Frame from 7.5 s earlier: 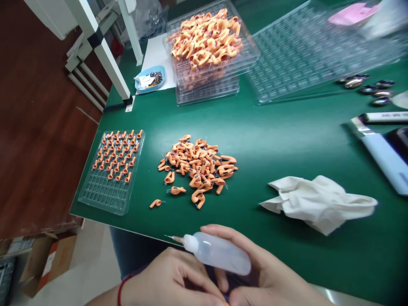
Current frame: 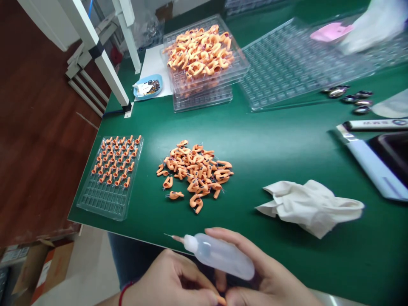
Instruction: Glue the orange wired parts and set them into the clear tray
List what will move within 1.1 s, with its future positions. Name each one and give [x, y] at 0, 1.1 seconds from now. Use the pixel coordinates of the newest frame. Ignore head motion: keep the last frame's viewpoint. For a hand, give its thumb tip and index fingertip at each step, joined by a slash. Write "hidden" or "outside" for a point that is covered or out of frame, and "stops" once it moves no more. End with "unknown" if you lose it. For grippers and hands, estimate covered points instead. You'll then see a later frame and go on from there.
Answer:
orange wired part: [221, 300] [93, 181]
left hand: [217, 303]/outside [92, 182]/[93, 183]

